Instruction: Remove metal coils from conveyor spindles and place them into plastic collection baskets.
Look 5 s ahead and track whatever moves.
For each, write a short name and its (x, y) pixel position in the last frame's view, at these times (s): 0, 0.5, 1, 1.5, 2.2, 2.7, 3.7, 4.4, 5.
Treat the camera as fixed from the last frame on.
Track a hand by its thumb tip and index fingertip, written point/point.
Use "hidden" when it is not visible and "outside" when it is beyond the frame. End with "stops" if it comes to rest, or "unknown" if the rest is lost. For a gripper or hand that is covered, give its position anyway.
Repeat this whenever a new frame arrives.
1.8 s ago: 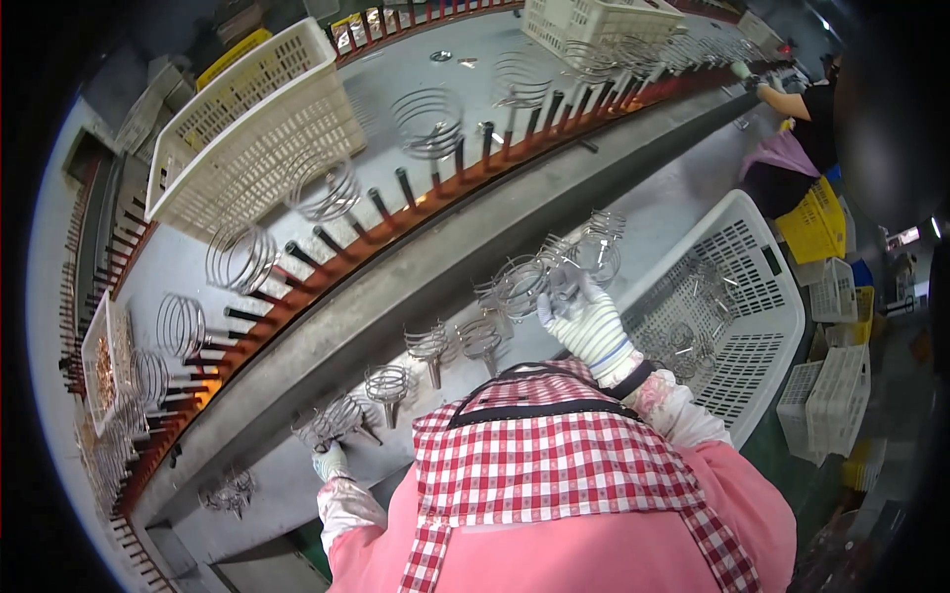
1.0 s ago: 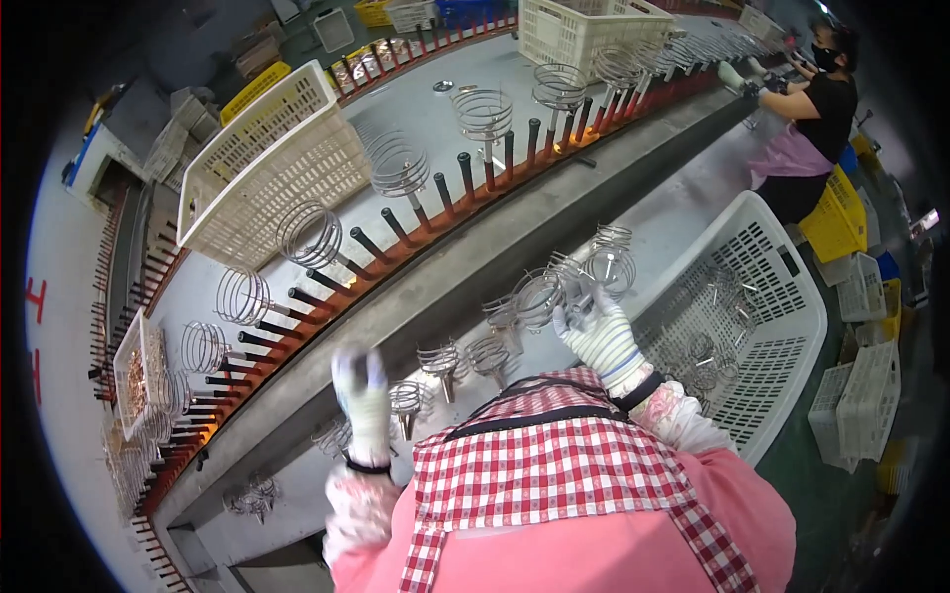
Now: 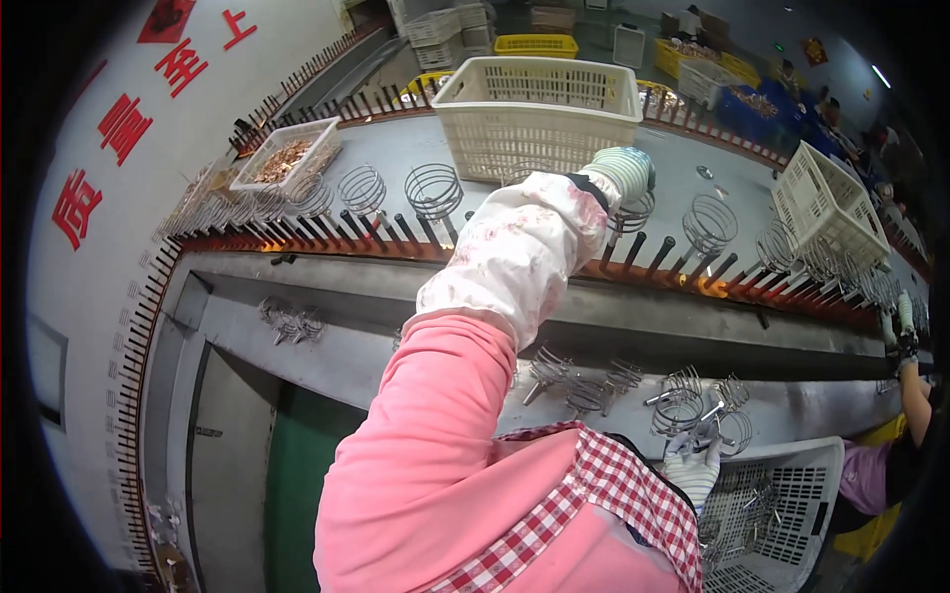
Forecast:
metal wire coil holder with stem: (675, 409) (661, 404) (659, 402) (679, 386) (711, 382) (742, 376) (767, 368) (763, 377) (762, 347)
metal wire coil holder with stem: (727, 430) (714, 420) (714, 418) (732, 395) (759, 396) (786, 394) (811, 378) (809, 399) (801, 395)
left hand: (638, 187)/(640, 184) (561, 165)/(564, 160) (498, 147)/(502, 138) (539, 186)/(544, 170) (670, 297)/(678, 285) (695, 401)/(698, 391) (751, 421)/(766, 386) (722, 386)/(723, 388) (752, 391)/(740, 393)
right hand: (718, 439)/(711, 427) (705, 429)/(700, 418) (704, 427)/(697, 417) (722, 408)/(712, 399) (747, 405)/(739, 396) (774, 401)/(765, 391) (801, 399)/(793, 387) (794, 415)/(785, 405) (786, 410)/(774, 396)

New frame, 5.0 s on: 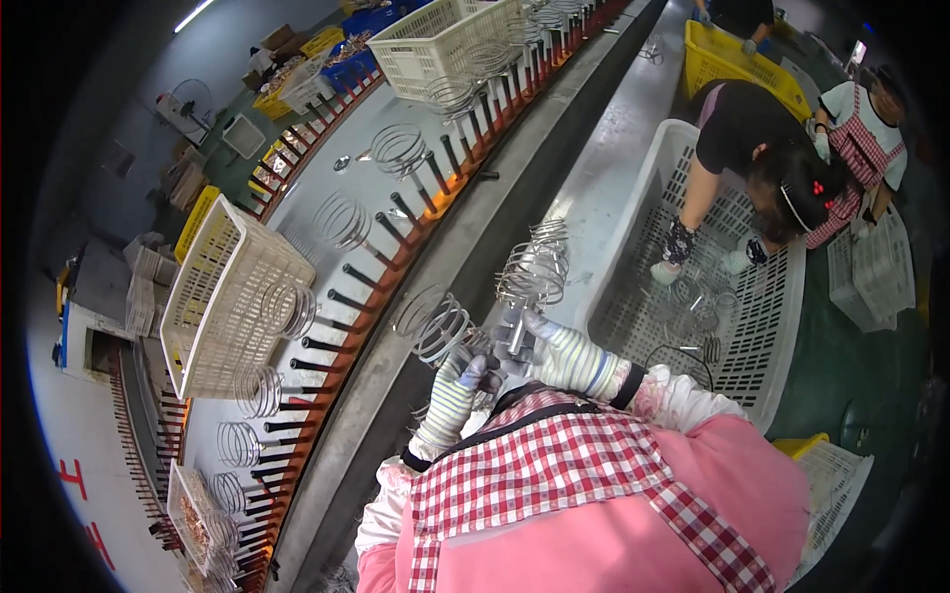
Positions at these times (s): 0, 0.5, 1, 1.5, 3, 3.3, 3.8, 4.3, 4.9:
metal wire coil holder with stem: (436, 326) (458, 330) (462, 329) (497, 317) (484, 325) (499, 332) (471, 330) (456, 338) (393, 350)
metal wire coil holder with stem: (531, 277) (542, 275) (536, 286) (540, 279) (525, 288) (560, 303) (577, 299) (580, 300) (571, 305)
left hand: (480, 356)/(484, 360) (489, 358)/(503, 364) (503, 353)/(515, 346) (538, 347)/(540, 348) (528, 351)/(531, 346) (541, 358)/(535, 340) (514, 349)/(517, 339) (493, 350)/(502, 340) (415, 354)/(411, 345)
right hand: (533, 313)/(510, 319) (527, 324)/(513, 322) (521, 337)/(506, 334) (540, 326)/(524, 331) (544, 346)/(529, 339) (538, 350)/(525, 342) (541, 333)/(525, 333) stops

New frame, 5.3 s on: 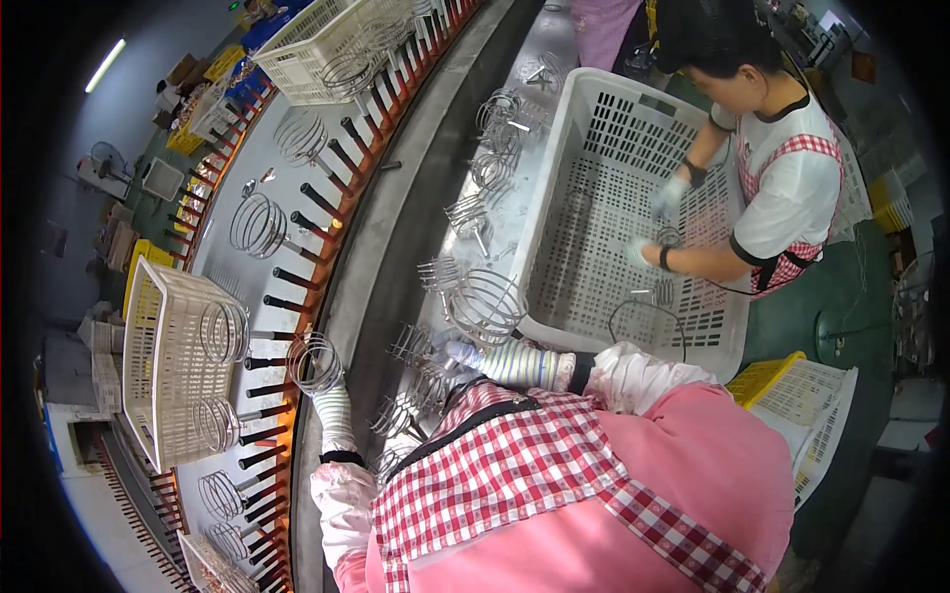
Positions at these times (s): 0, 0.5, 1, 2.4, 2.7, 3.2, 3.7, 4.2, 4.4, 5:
metal wire coil holder with stem: (315, 363) (321, 358) (316, 366) (309, 408) (314, 416) (304, 427) (335, 494) (389, 422) (375, 419) (349, 490)
metal wire coil holder with stem: (485, 305) (486, 310) (474, 318) (432, 383) (427, 425) (413, 406) (407, 441) (411, 386) (409, 397) (368, 483)
left hand: (327, 376)/(317, 363) (332, 376)/(327, 360) (329, 383)/(327, 366) (320, 422)/(320, 412) (322, 437)/(322, 436) (314, 447)/(319, 449) (350, 495)/(351, 461) (287, 582)/(282, 575) outside outside
right hand: (445, 352)/(434, 352) (442, 361)/(430, 354) (437, 369)/(426, 360) (405, 432)/(400, 419) (402, 463)/(395, 447) (394, 449)/(390, 433) (384, 480)/(381, 455) (425, 457)/(408, 435) (424, 467)/(409, 443) (370, 513)/(367, 501)

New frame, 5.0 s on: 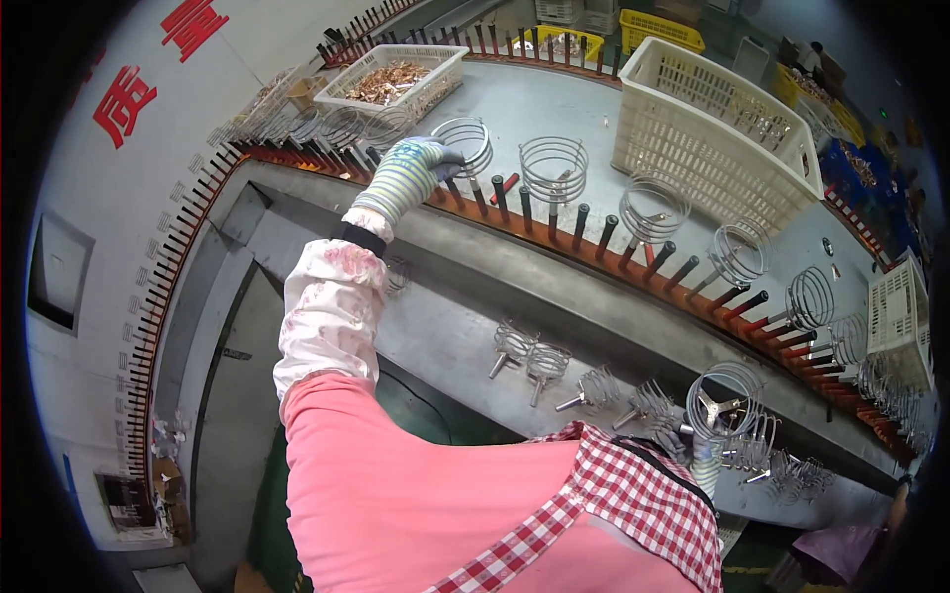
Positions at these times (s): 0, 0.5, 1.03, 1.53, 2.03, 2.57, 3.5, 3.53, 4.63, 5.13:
metal wire coil holder with stem: (724, 402) (725, 390) (724, 399) (703, 385) (699, 355) (726, 362) (762, 417) (762, 415) (780, 398) (784, 393)
metal wire coil holder with stem: (754, 442) (757, 431) (757, 437) (752, 423) (742, 397) (760, 402) (770, 464) (771, 461) (793, 439) (797, 435)
left hand: (454, 169)/(459, 160) (403, 152)/(402, 147) (339, 119)/(336, 110) (490, 192)/(491, 185) (667, 369)/(681, 338) (688, 360)/(702, 350) (717, 177)/(713, 169) (713, 175)/(709, 166) (707, 153)/(720, 129) (835, 279)/(844, 274)
right hand: (698, 421)/(691, 407) (673, 410)/(671, 398) (660, 403)/(662, 391) (679, 408)/(680, 395) (694, 387)/(689, 368) (715, 390)/(702, 370) (714, 446)/(719, 432) (715, 445)/(719, 431) (753, 435)/(749, 413) (758, 431)/(755, 402)

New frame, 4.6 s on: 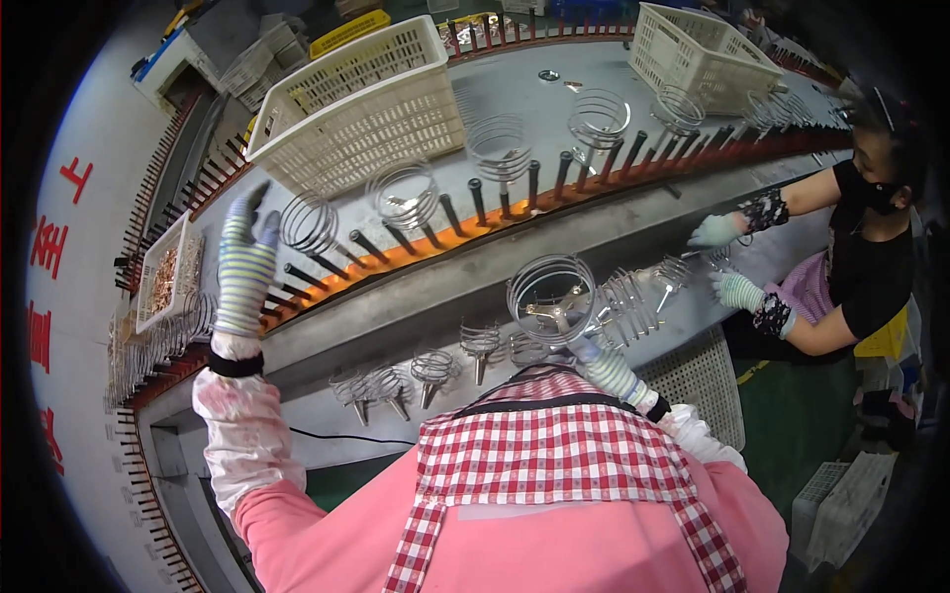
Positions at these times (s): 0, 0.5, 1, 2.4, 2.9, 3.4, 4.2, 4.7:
metal wire coil holder with stem: (552, 299) (545, 295) (550, 303) (517, 324) (461, 327) (306, 249) (314, 242) (314, 242)
metal wire coil holder with stem: (625, 308) (623, 303) (623, 308) (593, 326) (544, 323) (544, 324) (575, 325) (570, 332)
left hand: (275, 217)/(268, 187) (495, 148)/(502, 131) (412, 177)/(413, 167) (252, 297)/(247, 279) (410, 404)/(407, 353) (336, 270)/(340, 262) (346, 296)/(330, 279) (274, 242)/(294, 227)
right hand: (561, 350)/(548, 329) (558, 345)/(540, 318) (560, 351)/(546, 324) (525, 368)/(517, 346) (484, 369)/(472, 370) (478, 359)/(471, 350) (512, 353)/(500, 348) (512, 357)/(503, 349)

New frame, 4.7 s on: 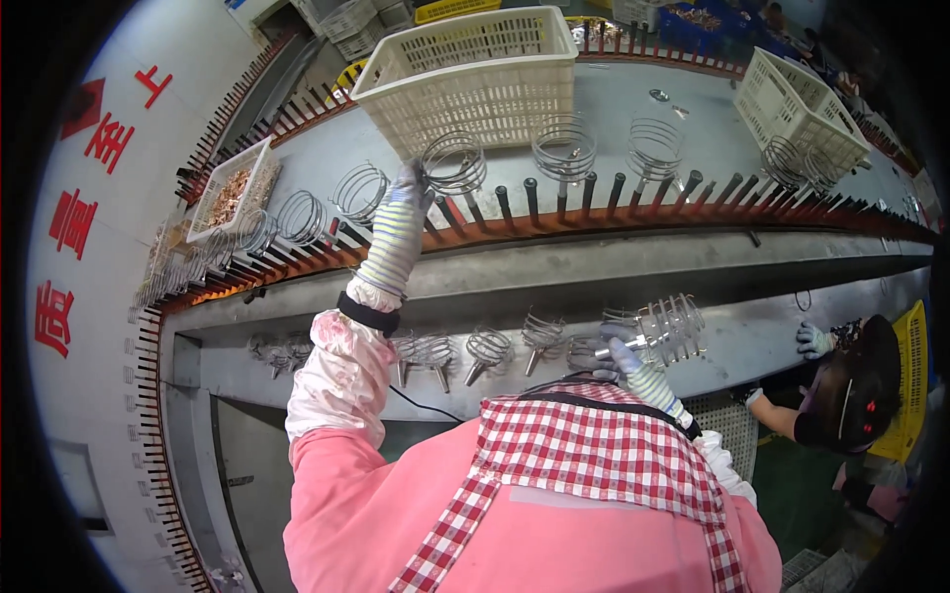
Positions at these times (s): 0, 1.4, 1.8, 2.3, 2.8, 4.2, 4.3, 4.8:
metal wire coil holder with stem: (668, 331) (554, 264) (465, 156) (421, 209) (336, 250) (424, 229) stops
metal wire coil holder with stem: (488, 351) (488, 351) (488, 351) (488, 351) (488, 351) (798, 163) (790, 156) (721, 146)
metal wire coil holder with stem: (405, 350) (405, 350) (405, 350) (405, 350) (405, 350) (579, 373) (586, 371) (608, 368)
left hand: (405, 167)/(420, 161) (562, 329)/(577, 315) (506, 187)/(504, 175) (446, 205)/(444, 197) (379, 240)/(378, 233) (571, 395)/(564, 389) (577, 393)/(569, 386) (595, 386)/(588, 375)
right hand: (613, 341)/(601, 332) (561, 331)/(549, 345) (607, 346)/(583, 347) (586, 370)/(580, 372) (464, 373)/(468, 367) (763, 181)/(761, 181) (756, 178)/(754, 176) (701, 182)/(703, 181)

